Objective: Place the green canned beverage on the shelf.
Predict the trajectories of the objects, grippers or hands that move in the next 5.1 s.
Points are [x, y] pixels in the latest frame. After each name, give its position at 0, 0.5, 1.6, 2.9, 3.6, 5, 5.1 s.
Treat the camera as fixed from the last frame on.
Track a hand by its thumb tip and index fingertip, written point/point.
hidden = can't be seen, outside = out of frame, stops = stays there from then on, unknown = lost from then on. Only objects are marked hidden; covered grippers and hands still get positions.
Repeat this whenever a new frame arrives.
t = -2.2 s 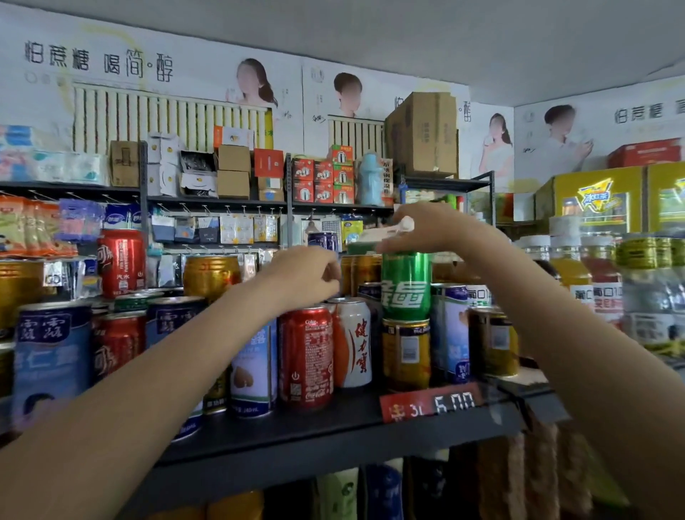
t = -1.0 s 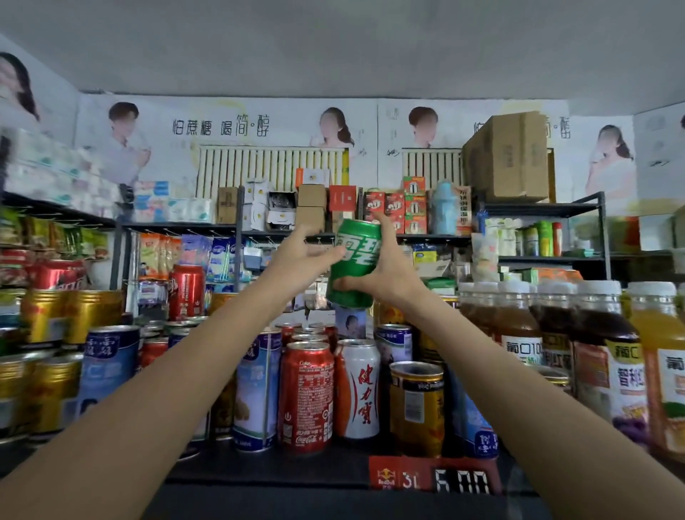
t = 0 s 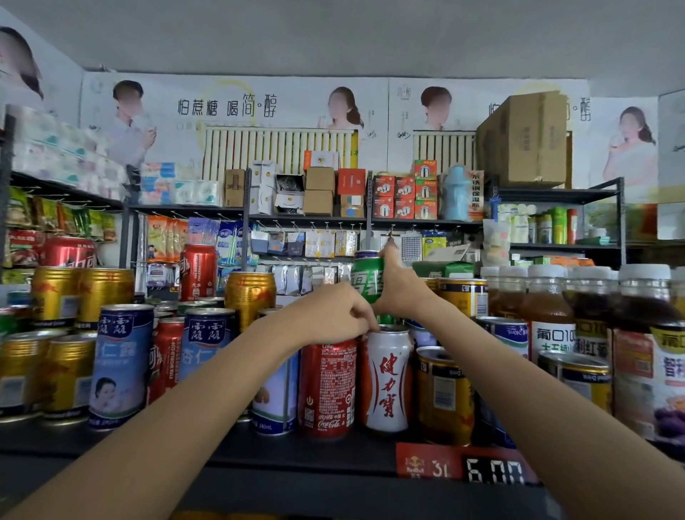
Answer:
green Sprite can: [369, 287] [372, 304] hidden hidden hidden hidden hidden
blue almond drink can: [423, 336] hidden hidden hidden [425, 292] [425, 321] [428, 329]
left hand: [366, 322]/[384, 331] [370, 322]/[385, 331] [411, 356]/[411, 324] [469, 362]/[449, 328] [390, 272]/[389, 269] [439, 316]/[413, 310] [443, 334]/[413, 325]
right hand: [361, 314]/[375, 256] [363, 319]/[374, 289] [432, 395]/[420, 339] [465, 293]/[448, 282] [425, 278]/[405, 245] [461, 290]/[475, 274] [451, 293]/[470, 273]

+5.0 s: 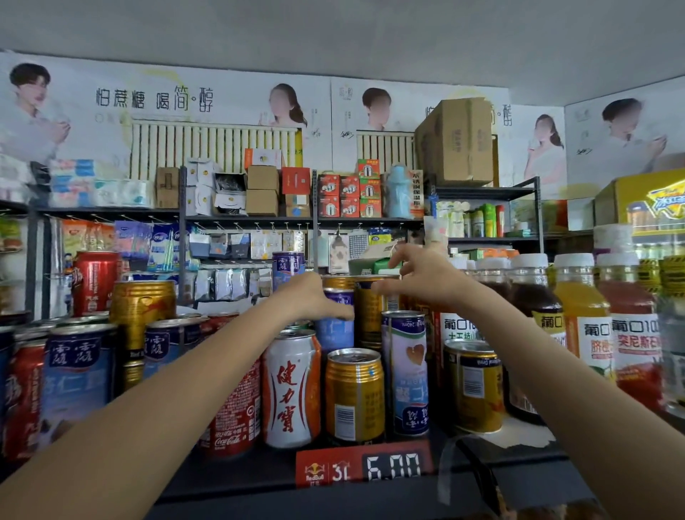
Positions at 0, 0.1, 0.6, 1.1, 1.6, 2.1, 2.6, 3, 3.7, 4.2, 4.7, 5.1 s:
gold Red Bull can: [400, 293] [400, 293] [391, 238] [372, 229] [384, 237] [409, 242] [379, 272] [397, 261] [462, 246] [431, 393] stops
blue almond drink can: [406, 373] [406, 373] [406, 373] [406, 373] [406, 373] [406, 373] [406, 373] [407, 373] [378, 258] [348, 281] [359, 209] [298, 239]
left hand: [354, 314]/[327, 309] [358, 331]/[330, 324] [359, 275]/[353, 246] [342, 196]/[347, 205] [381, 223]/[373, 217] [372, 244]/[373, 242] [349, 323]/[356, 303] [404, 311]/[385, 290] [389, 222]/[364, 221] [360, 240]/[350, 238] [324, 200]/[322, 215] [299, 258]/[294, 248]
right hand: [372, 286]/[386, 270] [362, 289]/[383, 269] [398, 212]/[418, 214] [367, 224]/[363, 235] [353, 267]/[383, 187] [389, 237]/[403, 188] [362, 263]/[376, 242] [387, 254]/[399, 228] [447, 239]/[460, 206] [419, 387]/[406, 339] [380, 193]/[387, 204] [283, 202]/[298, 197]

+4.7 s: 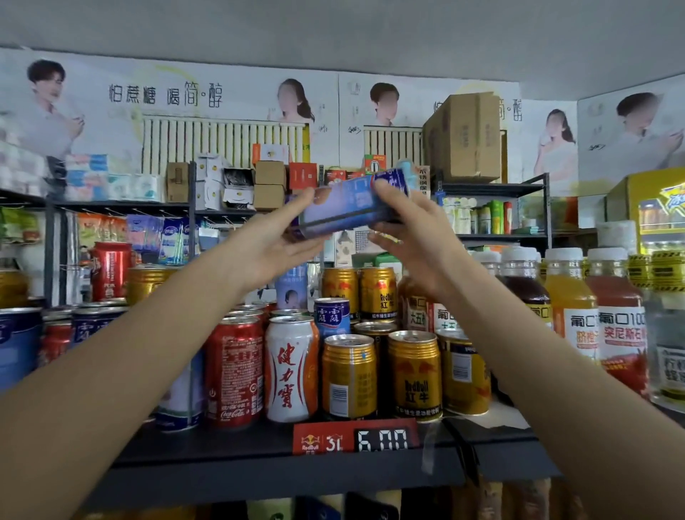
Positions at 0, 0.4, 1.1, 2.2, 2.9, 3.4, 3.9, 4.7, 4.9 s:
blue almond drink can: [351, 204] [298, 232] [288, 265] [422, 251] [522, 333] [517, 365] stops
gold Red Bull can: [376, 343] [376, 343] [376, 343] [371, 341] [381, 303] [417, 257] [403, 228] [382, 312] [376, 336]
left hand: [319, 195]/[319, 209] [298, 249]/[293, 240] [300, 275]/[277, 276] [396, 324]/[376, 302] [402, 304]/[394, 269] [424, 220]/[394, 204] [377, 235]/[365, 213] [334, 303]/[346, 300] [337, 306]/[348, 301]
right hand: [372, 189]/[379, 199] [283, 197]/[298, 192] [283, 231]/[294, 218] [408, 234]/[426, 202] [499, 306]/[505, 262] [493, 319]/[517, 279] [413, 226]/[431, 202] [382, 313]/[367, 285] [371, 341]/[367, 319]

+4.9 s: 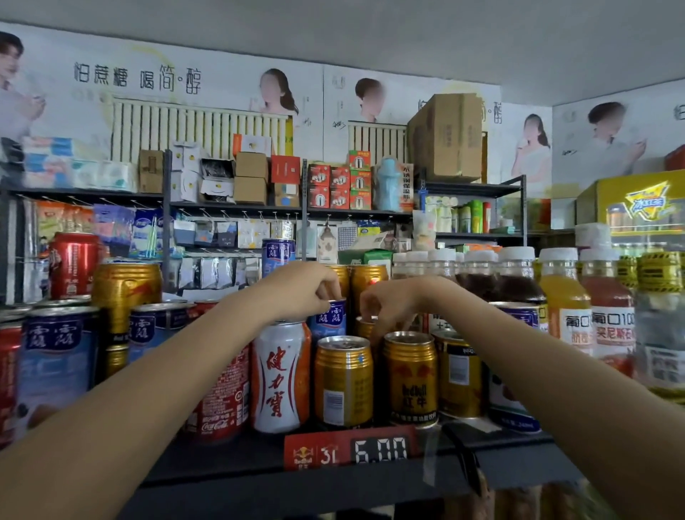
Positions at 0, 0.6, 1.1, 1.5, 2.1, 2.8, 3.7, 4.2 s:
gold Red Bull can: [410, 380] [413, 385] [397, 386] [395, 377] stops
gold Red Bull can: [459, 373] [461, 374] [454, 363] [428, 240] [467, 290] [460, 382] [438, 373] [421, 366]
white and orange Jianlibao can: [280, 376] [280, 376] [280, 376] [280, 376] [280, 376] [280, 376] [276, 369] [282, 359]
red Coca-Cola can: [219, 397] [219, 397] [219, 397] [219, 397] [219, 397] [219, 397] [219, 397] [220, 379]
blue almond drink can: [159, 338] [159, 338] [159, 338] [159, 338] [159, 338] [159, 338] [97, 341] [65, 383]
left hand: [331, 306]/[343, 300] [437, 350]/[410, 325] [428, 363]/[401, 330] [413, 290]/[395, 255] [456, 234]/[429, 236] [328, 278]/[341, 283] [192, 294]/[203, 293] [136, 341]/[170, 308]
right hand: [366, 343]/[361, 319] [467, 369]/[427, 325] [433, 355]/[412, 303] [415, 199]/[425, 217] [415, 291]/[427, 221] [424, 376]/[427, 320] [265, 345]/[253, 330] [209, 366]/[188, 318]

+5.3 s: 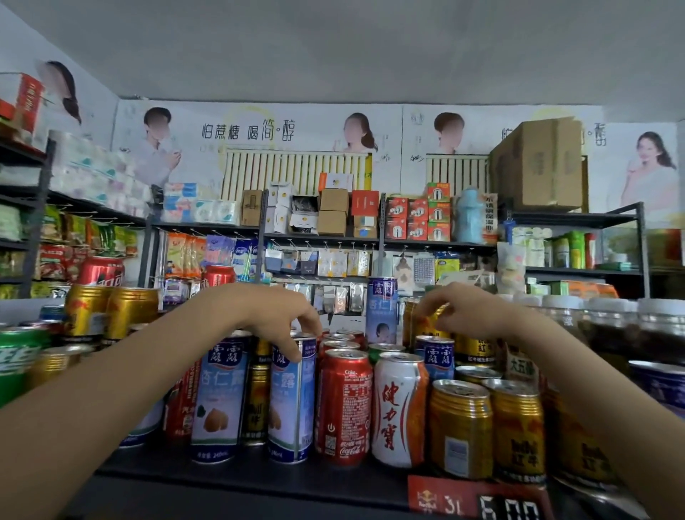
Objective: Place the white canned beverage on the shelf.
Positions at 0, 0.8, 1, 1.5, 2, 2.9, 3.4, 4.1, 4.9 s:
dark blue drink can: hidden hidden [154, 312] [193, 320] [187, 304] hidden hidden hidden hidden
gold Red Bull can: hidden [144, 340] [144, 340] [144, 340] [144, 340] [146, 322] [184, 290] [189, 303] [185, 299]
gold Red Bull can: hidden [90, 333] [90, 333] [90, 333] [90, 333] [88, 317] [89, 315] [86, 307] [86, 307]
left hand: [306, 357]/[326, 332] [133, 332]/[157, 321] [116, 332]/[159, 297] [136, 342]/[178, 313] [146, 323]/[171, 307] [96, 296]/[108, 286] [99, 297]/[104, 271] [60, 256]/[67, 267] outside
right hand: [435, 320]/[410, 316] [167, 350]/[178, 325] [179, 359]/[192, 337] [207, 329]/[215, 320] [189, 288]/[205, 281] [93, 307]/[128, 286] [150, 272]/[177, 256] [156, 284]/[186, 270] outside

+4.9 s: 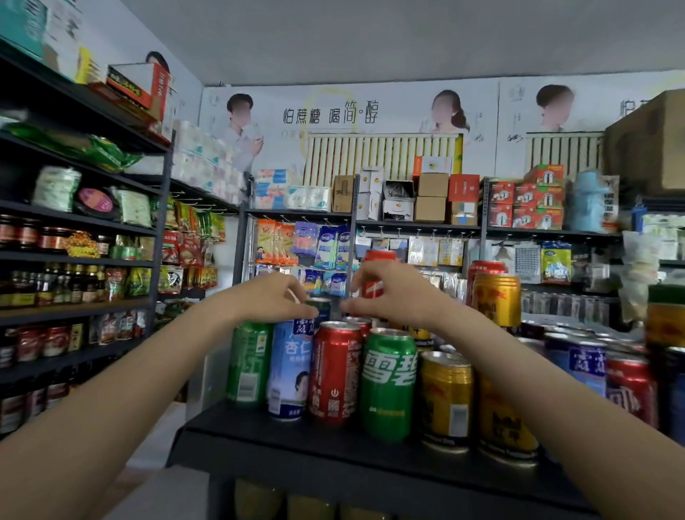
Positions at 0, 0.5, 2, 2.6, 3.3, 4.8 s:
green Sprite can: [389, 384] [389, 384] outside outside [595, 388] [399, 383]
gold Red Bull can: [446, 401] [446, 401] [446, 401] [446, 401] [446, 401] outside
left hand: [320, 313]/[309, 302] [310, 331]/[297, 304] outside/[675, 332] outside/[660, 342] [629, 406]/[574, 331] [545, 407]/[498, 357]
right hand: [335, 303]/[351, 291] [343, 348]/[342, 316] outside outside [577, 365]/[572, 302] outside

